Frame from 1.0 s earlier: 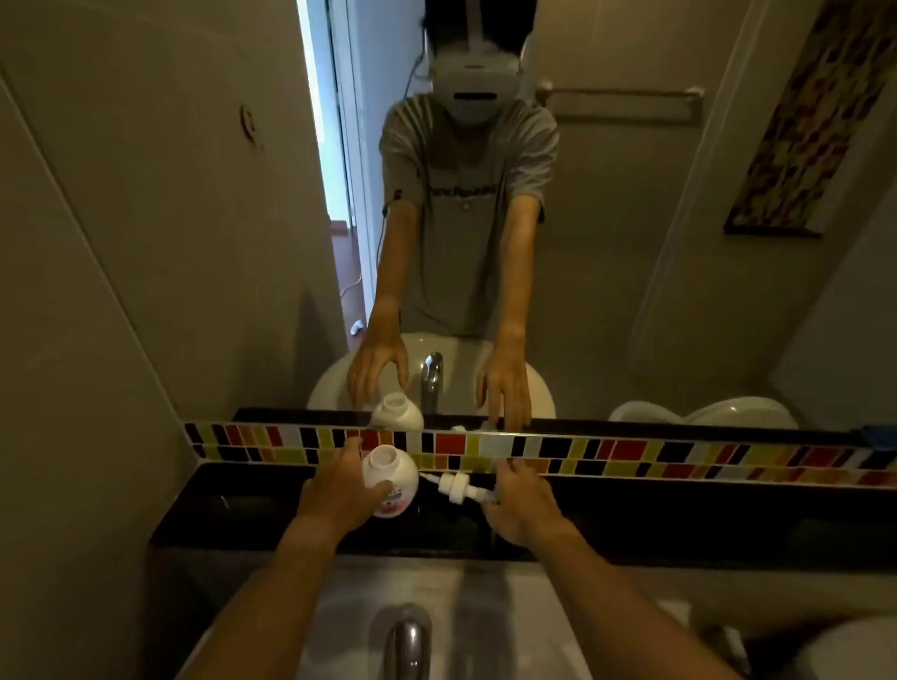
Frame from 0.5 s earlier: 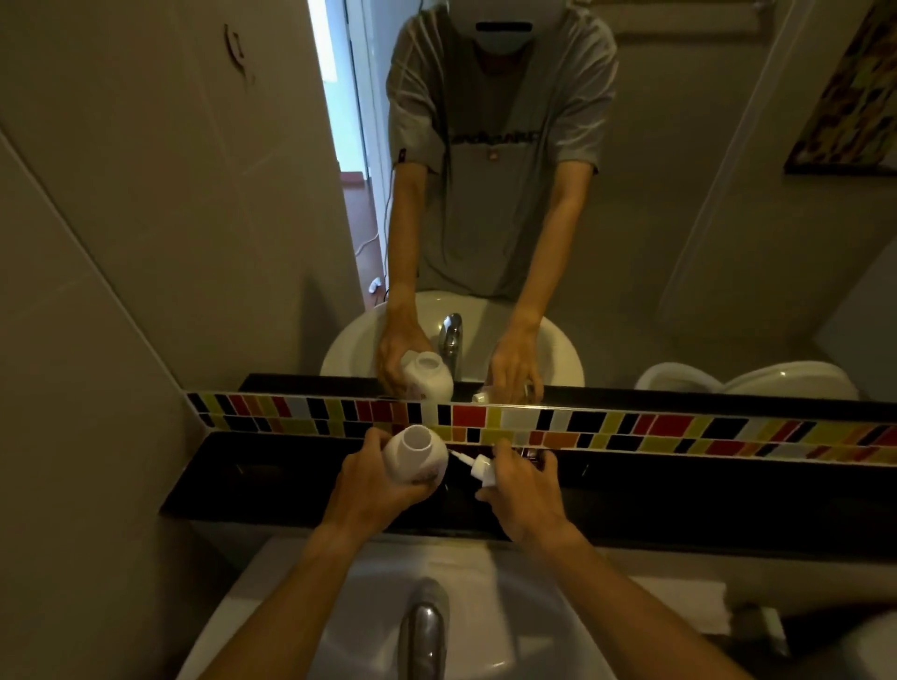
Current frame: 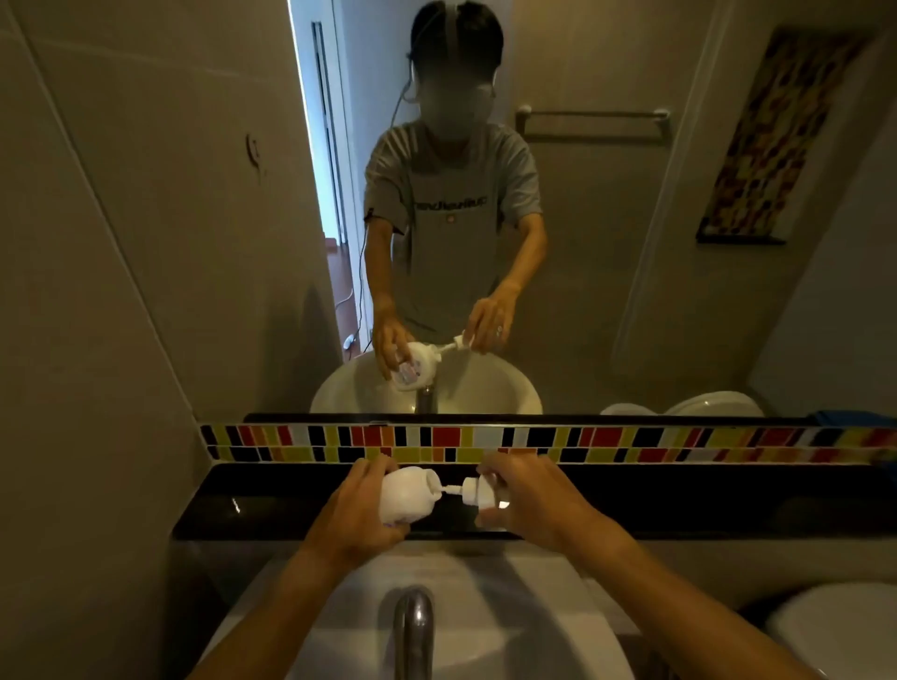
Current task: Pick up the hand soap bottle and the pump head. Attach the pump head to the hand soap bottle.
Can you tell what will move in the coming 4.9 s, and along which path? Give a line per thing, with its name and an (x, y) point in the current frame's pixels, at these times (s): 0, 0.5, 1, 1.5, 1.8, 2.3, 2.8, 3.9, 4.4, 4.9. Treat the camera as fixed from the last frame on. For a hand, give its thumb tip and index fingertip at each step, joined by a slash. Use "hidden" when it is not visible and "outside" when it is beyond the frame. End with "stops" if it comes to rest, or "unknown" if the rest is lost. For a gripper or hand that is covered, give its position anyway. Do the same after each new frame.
white hand soap bottle: (406, 496) (429, 517) (436, 518) (429, 494) (436, 483) (444, 490) (429, 475) (429, 474) (428, 470) (421, 463)
white pump head: (479, 492) (475, 470) (471, 444) (452, 414) (458, 397) (464, 394) (450, 388) (464, 395) (448, 393) (443, 379)
left hand: (415, 528)/(399, 472) (448, 558)/(441, 486) (454, 537)/(433, 479) (451, 498)/(426, 450) (454, 481)/(436, 446) (460, 484)/(454, 450) (444, 465)/(438, 445) (458, 466)/(429, 437) (462, 465)/(412, 434) (446, 457)/(416, 424)
right hand: (473, 518)/(475, 475) (448, 540)/(453, 480) (485, 494)/(462, 452) (408, 444)/(442, 429) (437, 429)/(433, 415) (439, 431)/(435, 416) (428, 422)/(427, 412) (430, 406)/(426, 423) (421, 405)/(421, 418) (477, 332)/(440, 348)

